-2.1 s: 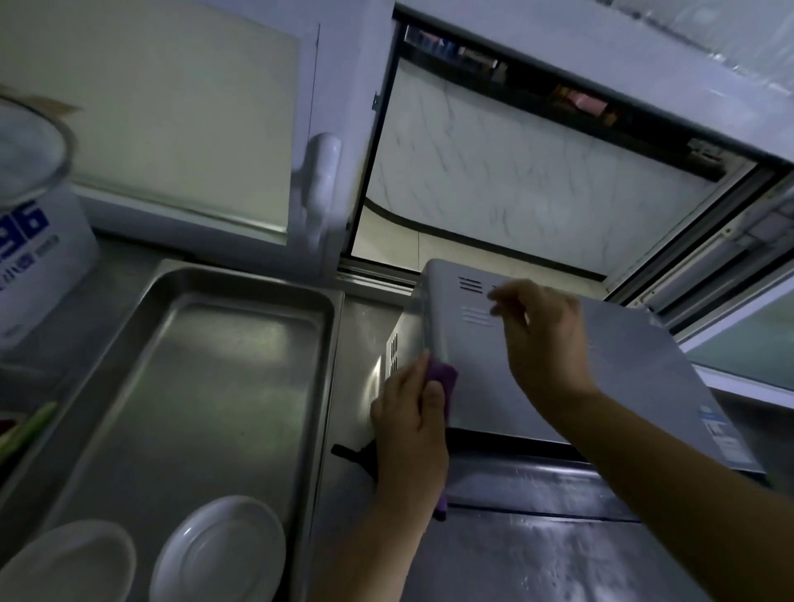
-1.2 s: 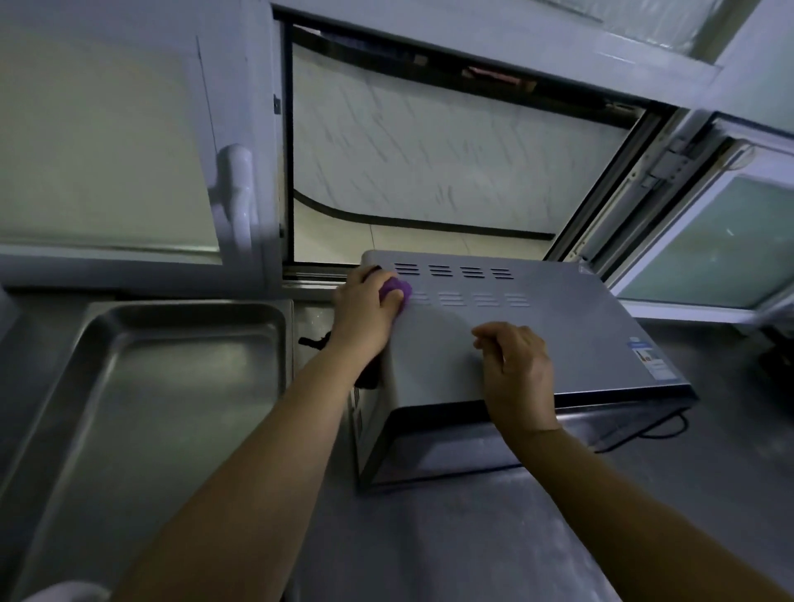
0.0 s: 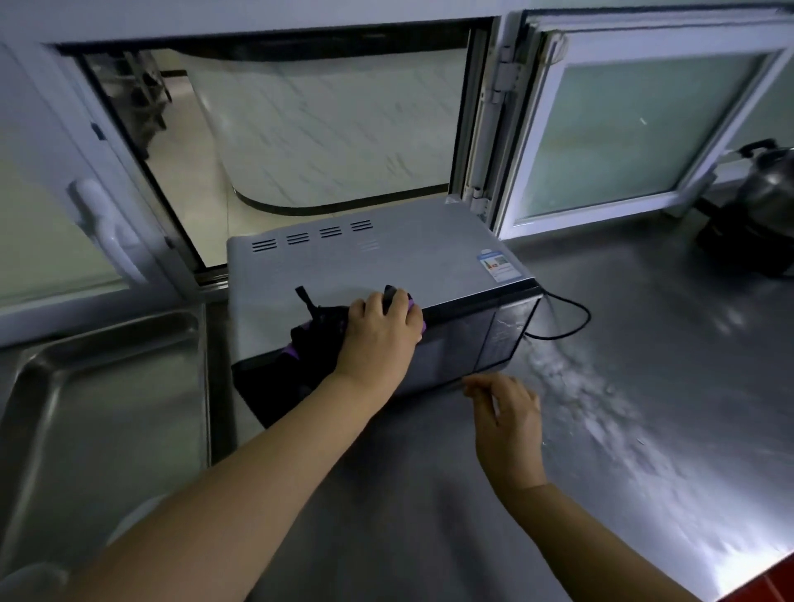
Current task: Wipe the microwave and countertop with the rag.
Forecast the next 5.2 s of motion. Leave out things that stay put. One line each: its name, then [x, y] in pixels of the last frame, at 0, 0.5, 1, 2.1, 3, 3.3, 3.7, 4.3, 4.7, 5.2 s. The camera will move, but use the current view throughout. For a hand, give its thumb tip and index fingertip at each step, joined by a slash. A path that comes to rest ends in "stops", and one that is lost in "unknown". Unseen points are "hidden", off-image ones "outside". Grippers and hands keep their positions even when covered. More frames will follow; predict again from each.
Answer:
purple rag: [333, 338] [446, 303] [580, 280] [495, 245] [462, 209] [492, 240] [543, 284] [440, 335] [312, 388] [361, 372]
left hand: [401, 341]/[398, 314] [510, 307]/[508, 284] [604, 288]/[599, 268] [480, 286]/[465, 270] [471, 283]/[463, 271] [474, 281]/[464, 272] [384, 284]/[404, 277] [285, 309]/[299, 301] [286, 309]/[298, 302] [324, 312]/[310, 308]
right hand: [474, 393]/[462, 386] [565, 383]/[550, 375] [611, 334]/[609, 323] [496, 248]/[492, 223] [466, 212]/[461, 193] [494, 249]/[487, 224] [536, 296]/[560, 269] [414, 346]/[452, 327] [275, 399]/[315, 369] [336, 377]/[370, 353]

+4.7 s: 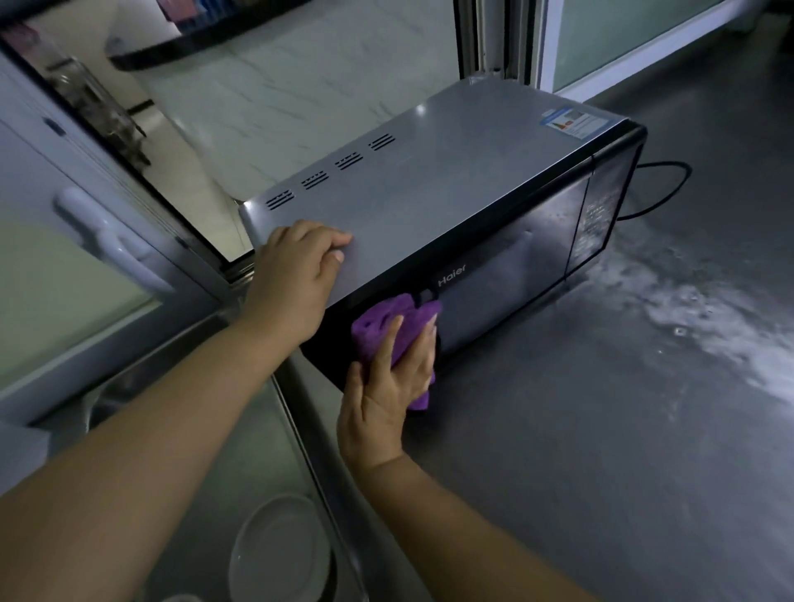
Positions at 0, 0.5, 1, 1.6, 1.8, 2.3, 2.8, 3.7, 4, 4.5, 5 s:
purple rag: [395, 333] [447, 297] [624, 184] [456, 328] [389, 368] [491, 321] [614, 233] [603, 246] [600, 235] [572, 210] [565, 276]
left hand: [333, 248]/[343, 238] [381, 233]/[361, 239] [458, 258]/[440, 216] [455, 261]/[438, 216] [451, 262]/[438, 214] [452, 264]/[436, 215] [459, 252]/[440, 213] stops
right hand: [355, 358]/[393, 308] [419, 313]/[452, 270] [591, 202]/[641, 169] [417, 342]/[464, 312] [347, 393]/[390, 347] [453, 336]/[505, 305] [592, 248]/[634, 234] [593, 253]/[617, 248] [593, 242]/[597, 240] [567, 224]/[602, 209] [557, 278]/[583, 277]

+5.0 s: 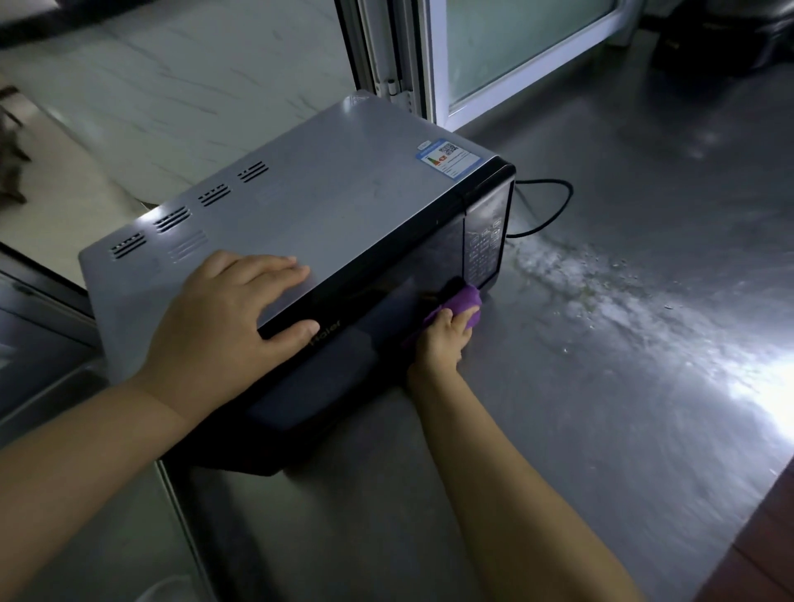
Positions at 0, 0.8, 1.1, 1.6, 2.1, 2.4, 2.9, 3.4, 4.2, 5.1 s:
purple rag: [458, 308] [436, 330] [416, 313] [398, 332] [367, 357] [306, 373] [352, 393] [274, 421] [206, 449] [209, 454]
left hand: [314, 317]/[300, 271] [306, 307]/[303, 270] [306, 307]/[301, 272] [304, 312]/[299, 273] [195, 348]/[222, 311] [190, 346]/[223, 312] [185, 345]/[219, 312] [183, 343]/[220, 312] [179, 344]/[218, 314] [176, 344]/[216, 316]
right hand: [449, 312]/[476, 306] [422, 337]/[452, 324] [399, 324]/[433, 305] [369, 349]/[417, 318] [338, 368]/[388, 340] [263, 396]/[319, 353] [325, 409]/[370, 381] [245, 449]/[282, 407] [177, 472]/[215, 428] [180, 485]/[210, 433]

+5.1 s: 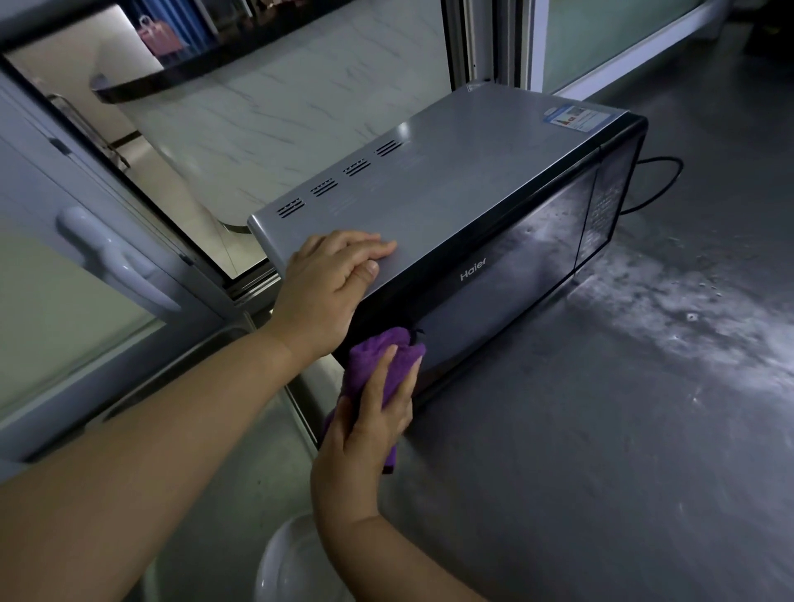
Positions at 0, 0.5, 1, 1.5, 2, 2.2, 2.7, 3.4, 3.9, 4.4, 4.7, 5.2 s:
purple rag: [381, 366] [410, 408] [500, 335] [616, 246] [605, 304] [552, 351] [410, 452] [352, 436] [321, 382] [292, 337] [300, 359] [359, 456]
left hand: [369, 259]/[389, 245] [371, 260]/[389, 244] [383, 259]/[389, 246] [388, 256]/[391, 243] [382, 251]/[391, 240] [378, 254]/[389, 241] [265, 309]/[281, 299] [215, 479]/[236, 458] [202, 480]/[232, 461] [209, 482]/[236, 465] [215, 498]/[245, 478] [289, 562]/[305, 541]
right hand: [348, 399]/[392, 338] [396, 433]/[414, 381] [486, 362]/[513, 323] [614, 276]/[623, 246] [566, 320]/[560, 285] [517, 366]/[509, 326] [418, 481]/[391, 441] [370, 480]/[339, 443] [336, 418]/[313, 382] [300, 365]/[283, 334] [316, 390]/[289, 359] [384, 505]/[345, 475]

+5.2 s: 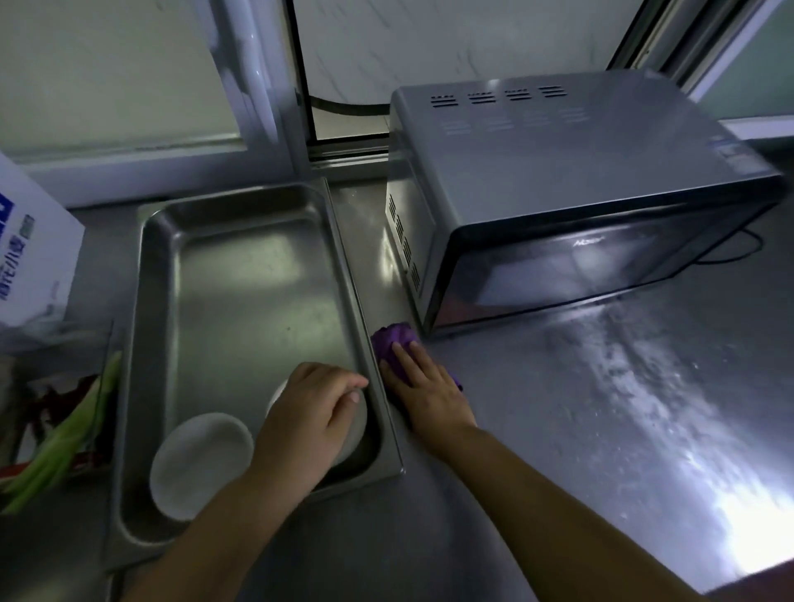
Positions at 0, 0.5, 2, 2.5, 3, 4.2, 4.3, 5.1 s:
purple rag: [398, 348] [425, 481] [643, 307] [672, 330] [521, 375] [634, 394] [667, 380] [681, 444]
left hand: [352, 393]/[364, 384] [355, 427]/[370, 415] [613, 377]/[624, 363] [572, 388]/[577, 372] [467, 431]/[464, 416] [618, 456]/[620, 443] [637, 454]/[644, 442] [594, 580]/[573, 572]
right hand: [403, 393]/[381, 357] [420, 558]/[414, 499] [645, 329]/[643, 300] [665, 355]/[665, 322] [513, 409]/[502, 368] [645, 427]/[628, 395] [675, 411]/[658, 382] [674, 480]/[664, 439]

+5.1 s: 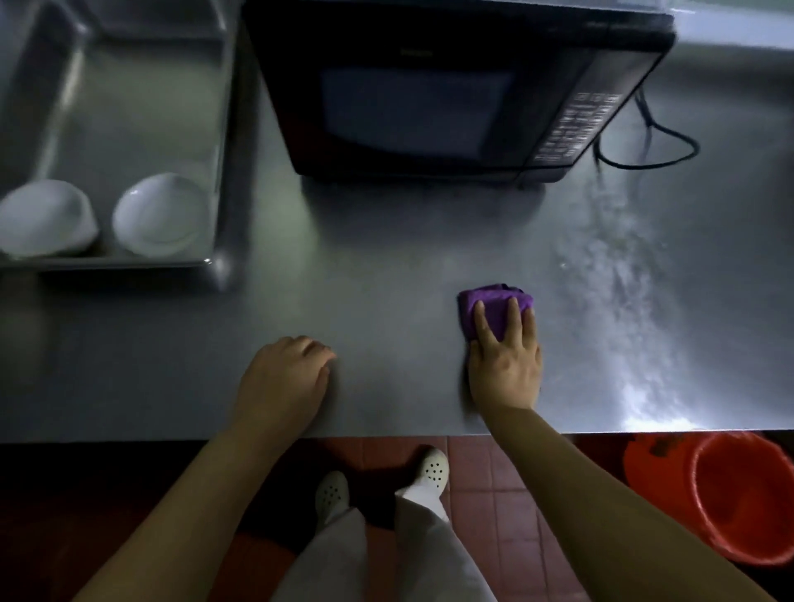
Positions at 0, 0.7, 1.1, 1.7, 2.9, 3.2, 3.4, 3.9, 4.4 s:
purple rag: [495, 312] [214, 337] [265, 378] [555, 340] [576, 374] [702, 367] [759, 359] [744, 311] [672, 246]
left hand: [322, 367]/[324, 369] [101, 471]/[112, 455] [187, 437]/[199, 430] [404, 435]/[413, 412] [489, 413]/[501, 395] [616, 396]/[614, 363] [644, 389]/[645, 340] [614, 359]/[612, 320] [544, 270]/[544, 224]
right hand: [477, 342]/[482, 305] [211, 378]/[190, 336] [276, 424]/[250, 387] [549, 373]/[546, 338] [568, 412]/[566, 373] [695, 398]/[692, 364] [752, 391]/[751, 356] [721, 332]/[732, 298] [640, 261]/[672, 232]

